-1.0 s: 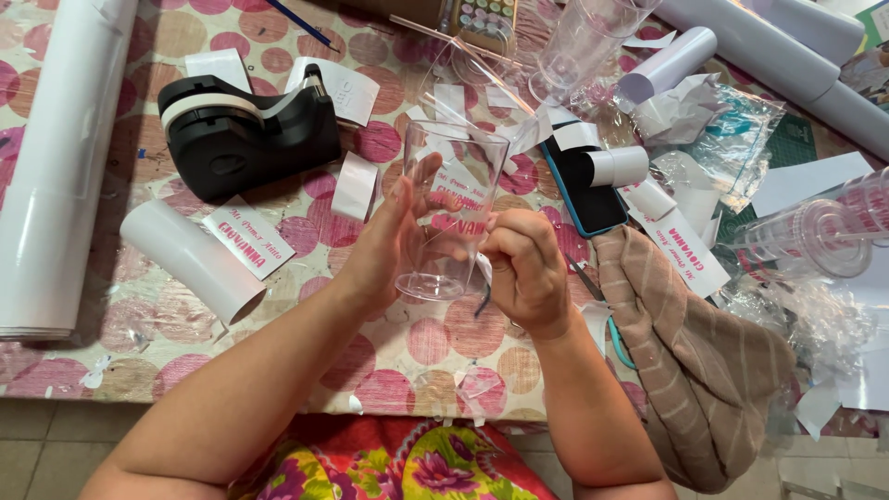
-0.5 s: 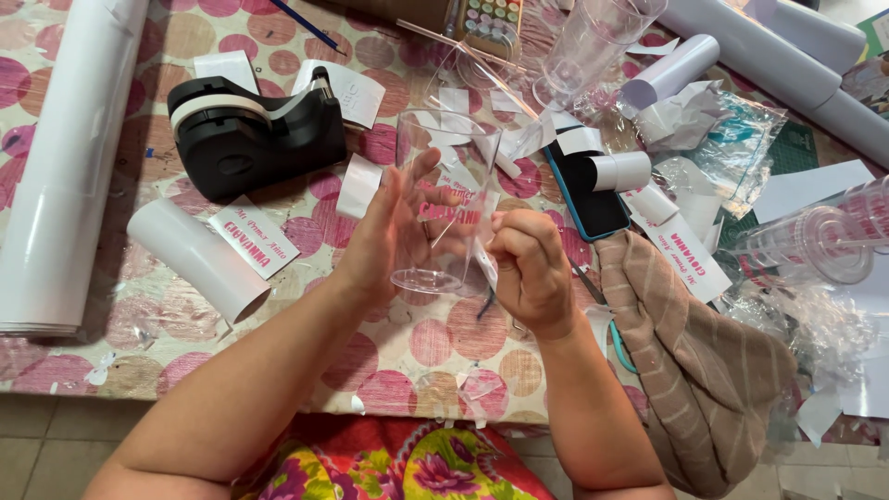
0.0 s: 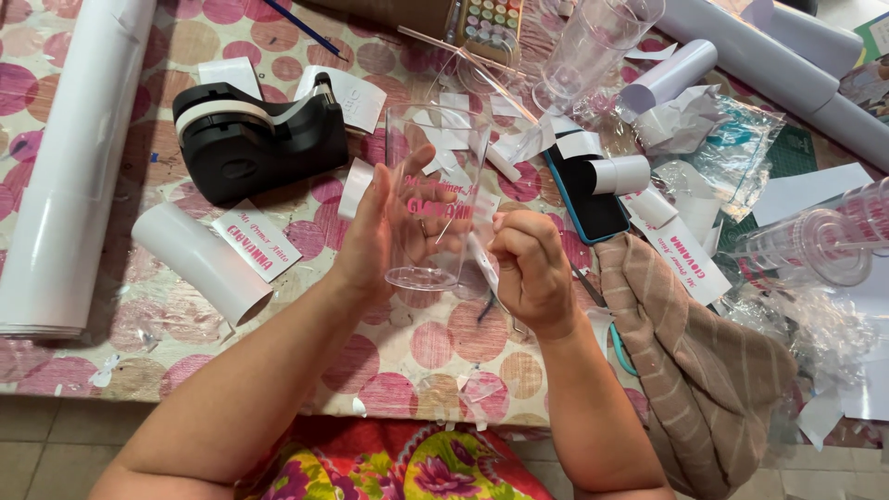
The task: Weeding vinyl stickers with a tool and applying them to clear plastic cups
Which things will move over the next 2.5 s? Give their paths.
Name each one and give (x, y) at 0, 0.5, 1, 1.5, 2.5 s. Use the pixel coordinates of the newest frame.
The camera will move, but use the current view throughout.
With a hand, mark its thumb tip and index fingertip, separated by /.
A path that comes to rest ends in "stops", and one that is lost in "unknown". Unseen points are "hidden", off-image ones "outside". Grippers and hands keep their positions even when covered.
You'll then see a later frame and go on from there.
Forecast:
clear plastic cup with pink lettering: (432, 200) (423, 204) (415, 198) (388, 172) (494, 275)
piece of clear transfer tape: (482, 219) (481, 217) (479, 212) (475, 210) (888, 399)
left hand: (375, 168)/(430, 154) (357, 170)/(432, 149) (350, 166)/(430, 143) (322, 147)/(402, 118) (475, 265)/(497, 208)
right hand: (500, 238)/(493, 244) (491, 244)/(488, 248) (488, 246)/(483, 250) (514, 252)/(515, 252) (858, 407)/(880, 407)

